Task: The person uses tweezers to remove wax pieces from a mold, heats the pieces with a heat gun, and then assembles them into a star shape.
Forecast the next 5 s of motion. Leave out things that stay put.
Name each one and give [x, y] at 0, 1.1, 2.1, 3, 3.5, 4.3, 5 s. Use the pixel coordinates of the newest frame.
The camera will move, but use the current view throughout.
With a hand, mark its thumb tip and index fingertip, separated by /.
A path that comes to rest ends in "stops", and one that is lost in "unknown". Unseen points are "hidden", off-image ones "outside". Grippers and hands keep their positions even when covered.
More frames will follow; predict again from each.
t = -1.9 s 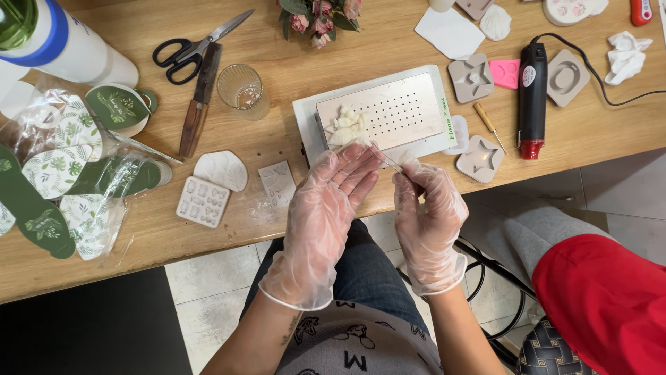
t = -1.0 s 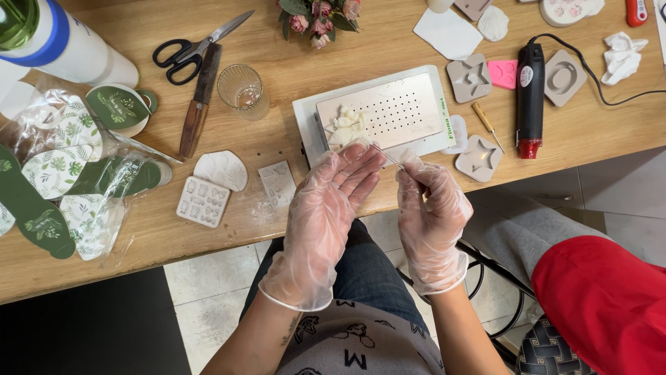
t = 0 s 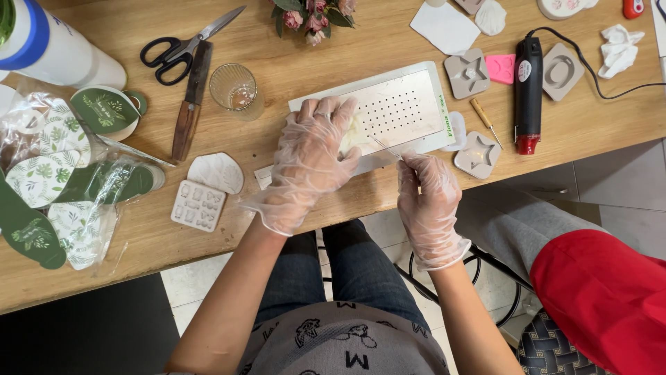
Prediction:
cream wax star ornament: [352, 131] [345, 142] stops
curved metal tweezers: [395, 155] [383, 154] [390, 119] [384, 123] [394, 116] [411, 115] [426, 114]
left hand: [356, 156]/[353, 102] [354, 167]/[334, 121] [358, 171]/[330, 117] [354, 167]/[334, 119] [355, 166]/[335, 119] [355, 171]/[324, 116] [354, 172]/[323, 110]
right hand: [404, 158]/[400, 162] [389, 155]/[390, 166] [369, 135]/[384, 124] [363, 136]/[374, 138] [374, 124]/[380, 127] [379, 164]/[367, 135] [421, 123]/[427, 102]

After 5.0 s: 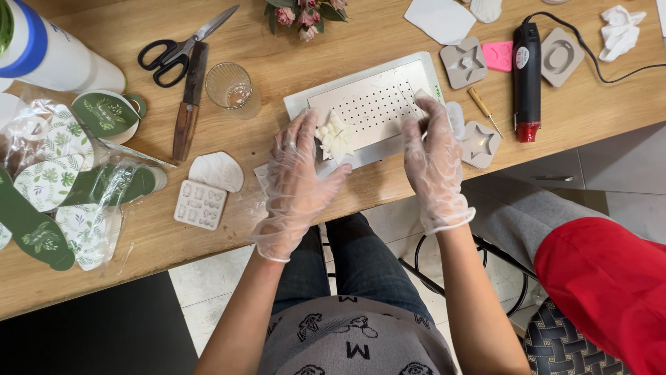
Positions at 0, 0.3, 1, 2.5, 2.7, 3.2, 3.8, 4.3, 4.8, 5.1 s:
cream wax star ornament: [334, 139] [332, 137] [331, 135] [396, 268] [397, 271] [409, 287] [417, 303] [385, 242] [385, 237] [387, 245]
curved metal tweezers: [414, 108] [383, 104] [396, 107] stops
left hand: [348, 169]/[314, 109] [351, 165]/[316, 110] [308, 132]/[310, 121] [337, 267]/[352, 243] [340, 274]/[353, 249] [360, 314]/[370, 275] [370, 343]/[379, 304] [350, 242]/[358, 204] [357, 244]/[361, 207] [359, 248]/[363, 211]
right hand: [410, 117]/[417, 97] [384, 114]/[383, 95] [377, 155]/[372, 138] [448, 280]/[433, 230] [444, 275]/[433, 231] [454, 283]/[443, 240] [459, 300]/[448, 249] [410, 244]/[402, 210] [410, 246]/[405, 211] [418, 256]/[410, 219]

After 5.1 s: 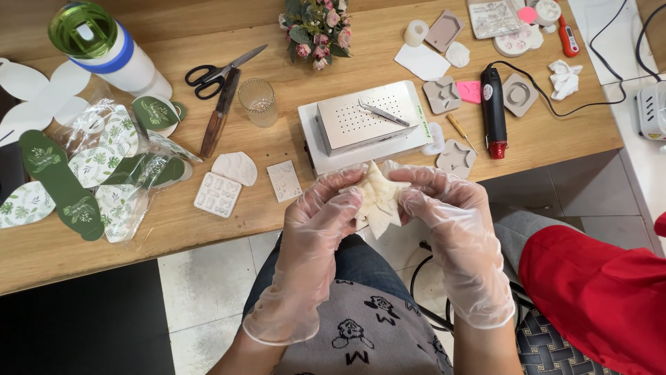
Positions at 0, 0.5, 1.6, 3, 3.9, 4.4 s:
cream wax star ornament: [378, 197] [366, 190] [359, 179] [382, 167] [408, 133] [410, 140]
black heat gun with red nozzle: [493, 111] [493, 111] [493, 111] [493, 111] [554, 85] [564, 86]
left hand: [357, 197]/[359, 175] [342, 187]/[346, 170] [335, 179]/[340, 161] [350, 160]/[362, 150] [385, 127]/[394, 113] [393, 138]/[397, 125]
right hand: [401, 200]/[394, 177] [382, 189]/[385, 176] [395, 189]/[377, 164] [501, 135]/[512, 129] [620, 54]/[559, 65] [658, 68]/[600, 48]

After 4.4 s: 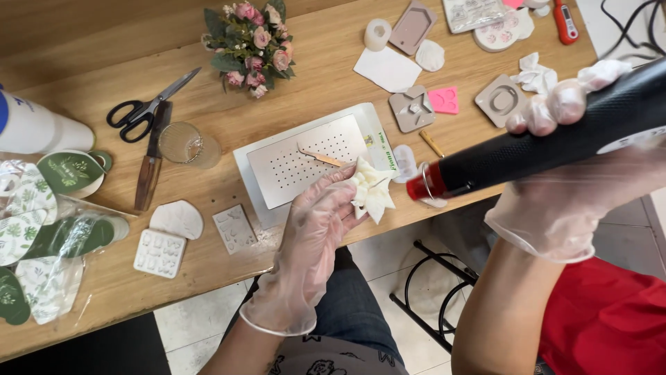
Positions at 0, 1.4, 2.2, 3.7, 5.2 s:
cream wax star ornament: [371, 190] [369, 189] [283, 194] [213, 229] [70, 281]
curved metal tweezers: [327, 159] [327, 159] [327, 159] [330, 172] [356, 250]
black heat gun with red nozzle: [557, 135] [538, 145] [500, 131] [451, 151] [451, 151]
left hand: [349, 191]/[358, 167] [351, 194]/[359, 168] [248, 204]/[261, 182] [153, 258]/[197, 201] [18, 318]/[31, 285]
right hand: outside/[607, 88] [651, 146]/[592, 100] [493, 102]/[496, 98] [346, 151]/[345, 143] [374, 250]/[368, 237]

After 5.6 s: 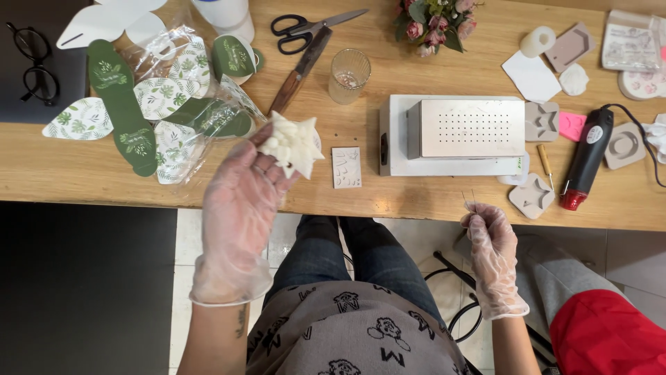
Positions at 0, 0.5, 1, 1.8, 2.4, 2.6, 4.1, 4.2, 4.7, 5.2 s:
cream wax star ornament: [292, 145] [348, 155] [407, 159] [418, 155] [422, 153] [421, 153] [418, 167] [420, 167] [424, 169] [426, 169]
curved metal tweezers: [472, 208] [471, 207] [469, 210] [477, 182] [480, 186] [479, 188] [491, 192] [491, 186] [481, 180] [498, 173]
left hand: [251, 152]/[272, 127] [312, 162]/[331, 129] [368, 176]/[389, 132] [380, 165]/[399, 129] [391, 165]/[403, 125] [390, 166]/[402, 126] [412, 199]/[403, 140] [415, 201]/[405, 142] [427, 209]/[404, 144] [426, 210]/[405, 144]
right hand: [474, 221]/[467, 209] [464, 219]/[467, 201] [451, 219]/[465, 203] [460, 193]/[463, 178] [456, 200]/[465, 182] [457, 200]/[468, 187] [485, 190]/[480, 180] [486, 182]/[482, 177] [478, 190]/[477, 179] [480, 188]/[488, 169]

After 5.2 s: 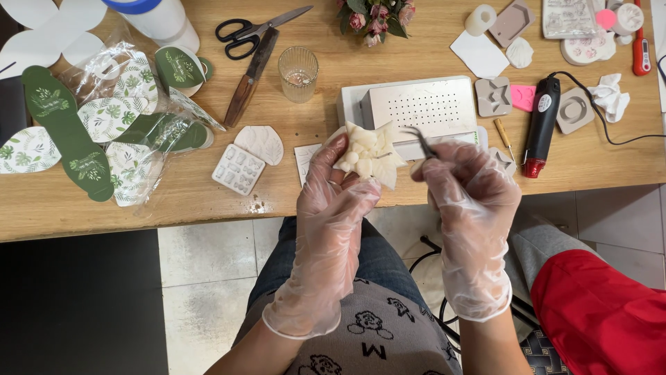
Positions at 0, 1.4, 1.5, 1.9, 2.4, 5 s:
cream wax star ornament: [370, 155] [384, 166] [384, 166] [385, 166] [385, 166] [341, 202]
curved metal tweezers: [428, 150] [430, 130] [429, 130] [429, 129] [431, 130] hidden
left hand: [374, 196]/[349, 134] [388, 205]/[369, 145] [386, 206]/[370, 146] [388, 209]/[370, 146] [388, 207]/[374, 146] [319, 230]/[320, 180]
right hand: [426, 168]/[432, 148] [427, 148]/[420, 151] [421, 153]/[412, 148] [421, 150]/[420, 154] [425, 156]/[417, 150] unknown

